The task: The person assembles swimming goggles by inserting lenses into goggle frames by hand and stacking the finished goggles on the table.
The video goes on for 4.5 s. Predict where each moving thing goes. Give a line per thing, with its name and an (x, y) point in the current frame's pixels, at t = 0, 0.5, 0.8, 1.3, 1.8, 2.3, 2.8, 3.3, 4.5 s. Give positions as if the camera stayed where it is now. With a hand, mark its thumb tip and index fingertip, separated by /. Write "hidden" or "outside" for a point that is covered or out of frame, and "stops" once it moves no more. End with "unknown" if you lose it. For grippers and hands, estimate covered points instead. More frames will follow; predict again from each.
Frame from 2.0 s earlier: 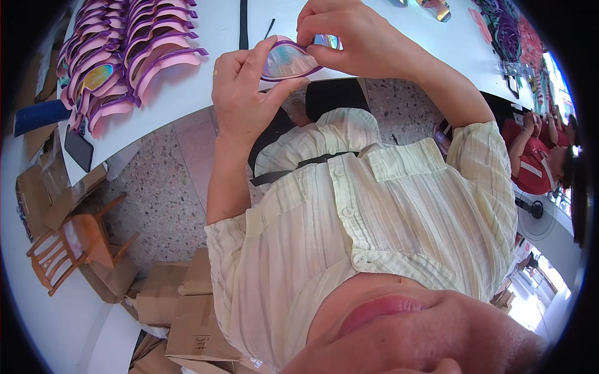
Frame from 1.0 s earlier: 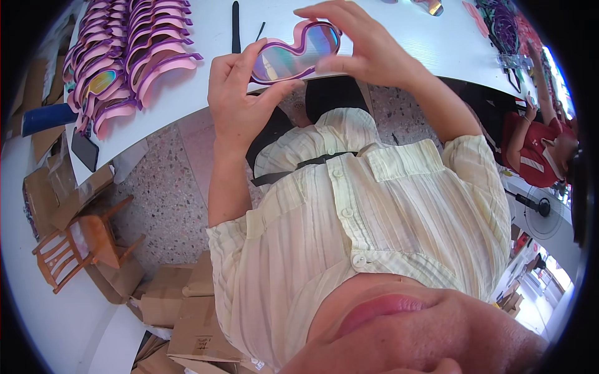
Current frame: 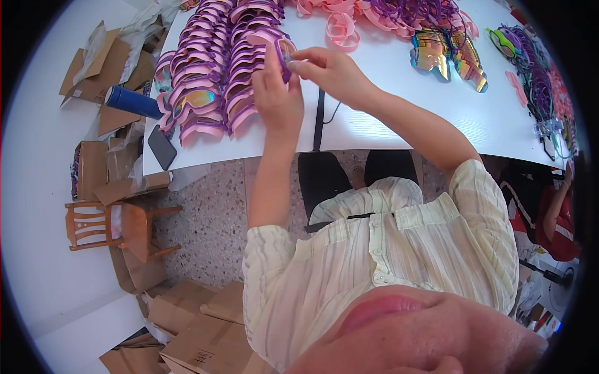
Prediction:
purple and pink goggles with mirrored lens: (275, 50) (245, 23) (245, 12) (249, 6) (256, 10) stops
pink silicone goggle frame: (343, 33) (343, 33) (343, 33) (343, 33) (343, 33) (343, 33) (343, 24) (419, 116) (383, 119)
left hand: (293, 73)/(271, 47) (277, 41)/(250, 15) (306, 80)/(298, 56) (325, 135)/(323, 125) (323, 136)/(321, 126) (308, 132)/(308, 123) (317, 128)/(312, 117) (399, 98)/(394, 88) (349, 115)/(345, 104)
right hand: (293, 69)/(293, 63) (276, 33)/(275, 30) (271, 24)/(273, 18) (275, 4)/(276, 1) (274, 9)/(277, 9) (348, 76)/(346, 74) (344, 32)/(340, 32) (401, 82)/(398, 91) (436, 72)/(442, 51)

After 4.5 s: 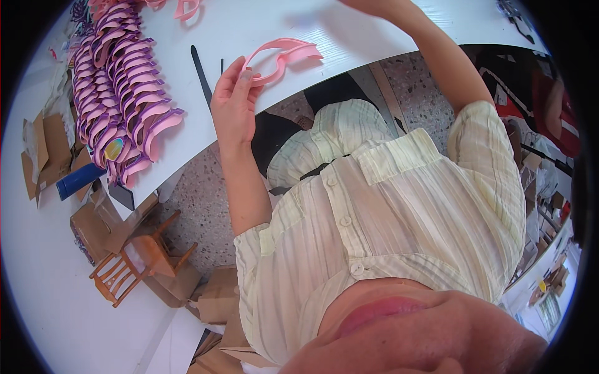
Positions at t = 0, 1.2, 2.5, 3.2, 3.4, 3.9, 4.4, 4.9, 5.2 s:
pink silicone goggle frame: (281, 60) (288, 72) (282, 73) (280, 70) (277, 71) (280, 76) (279, 79) (274, 57) (266, 58)
iridescent mirrored lens: hidden (289, 60) (280, 60) (278, 57) (276, 59) (277, 68) (274, 70) (266, 41) (262, 48)
left hand: (245, 73)/(241, 61) (251, 73)/(258, 58) (273, 84)/(251, 64) (267, 78)/(240, 57) (270, 79)/(245, 59) (276, 92)/(253, 63) (279, 95)/(263, 58) (274, 71)/(258, 55) (275, 73)/(238, 54)
right hand: outside (310, 57)/(300, 41) (296, 58)/(276, 40) (298, 59)/(274, 39) (296, 61)/(272, 40) (293, 68)/(270, 52) (288, 70)/(270, 52) (285, 56)/(279, 46) (286, 55)/(281, 44)

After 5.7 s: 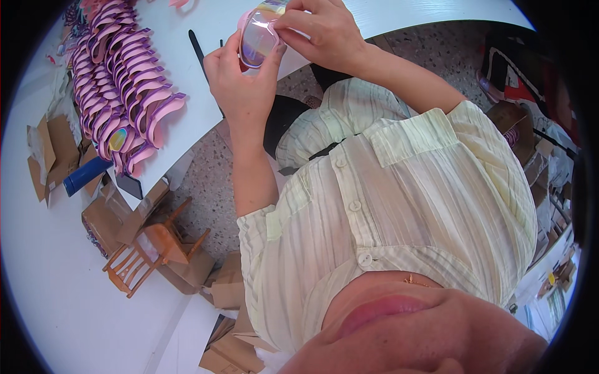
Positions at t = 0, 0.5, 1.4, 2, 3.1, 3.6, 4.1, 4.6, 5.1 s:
pink silicone goggle frame: (264, 33) (266, 32) (274, 35) (270, 33) (271, 32) (278, 32) (279, 39) (270, 38) (292, 50)
iridescent mirrored lens: (264, 29) (266, 31) (274, 31) (270, 29) (270, 28) (279, 29) (279, 37) (270, 34) (291, 47)
left hand: (283, 52)/(243, 34) (280, 54)/(245, 33) (287, 58)/(249, 36) (284, 57)/(241, 36) (286, 58)/(241, 35) (292, 60)/(252, 37) (292, 67)/(256, 43) (280, 63)/(243, 45) (298, 76)/(270, 39)
right hand: (282, 27)/(281, 20) (291, 30)/(290, 24) (303, 54)/(295, 45) (315, 57)/(329, 46) (293, 46)/(290, 48) (312, 30)/(305, 44) (305, 39)/(302, 31) (315, 37)/(313, 17) (309, 56)/(291, 16)

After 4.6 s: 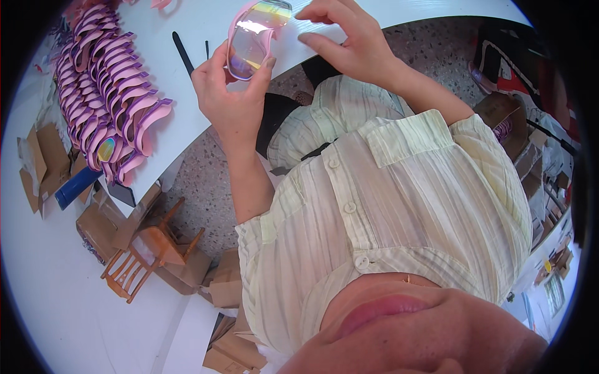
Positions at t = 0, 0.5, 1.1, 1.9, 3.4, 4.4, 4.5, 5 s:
pink silicone goggle frame: (257, 37) (282, 50) (266, 45) (265, 38) (284, 50) (288, 50) stops
iridescent mirrored lens: (257, 34) (280, 47) (264, 33) (267, 35) (282, 47) (290, 46) stops
left hand: (269, 63)/(230, 46) (288, 77)/(258, 39) (280, 59)/(241, 41) (275, 52)/(245, 30) (278, 55)/(266, 33) (278, 64)/(266, 37) stops
right hand: (306, 36)/(304, 15) (300, 56)/(279, 14) (283, 51)/(280, 36) (286, 44)/(280, 33) (283, 35)/(281, 24) (296, 15)/(281, 25) (294, 13)/(278, 30) (295, 18)/(278, 27)

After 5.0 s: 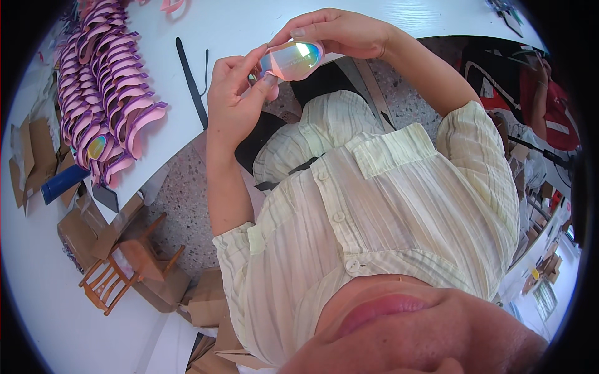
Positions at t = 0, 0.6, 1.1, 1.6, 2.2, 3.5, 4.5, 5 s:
pink silicone goggle frame: (284, 64) (284, 66) (283, 59) (283, 55) (289, 42) (304, 56) (299, 75) (294, 68)
iridescent mirrored lens: (285, 61) (287, 63) (283, 53) (281, 50) (286, 37) (302, 51) (295, 74) (292, 66)
left hand: (269, 78)/(267, 50) (271, 78)/(271, 49) (266, 71)/(260, 41) (262, 68)/(259, 39) (275, 61)/(262, 35) (294, 71)/(282, 45) (305, 87)/(283, 56) (300, 82)/(280, 50)
right hand: (291, 34)/(274, 42) (297, 39)/(277, 49) (312, 35)/(291, 37) (320, 49)/(296, 35) (297, 55)/(294, 12) (307, 75)/(301, 26) (302, 72)/(289, 55) (291, 64)/(282, 46)

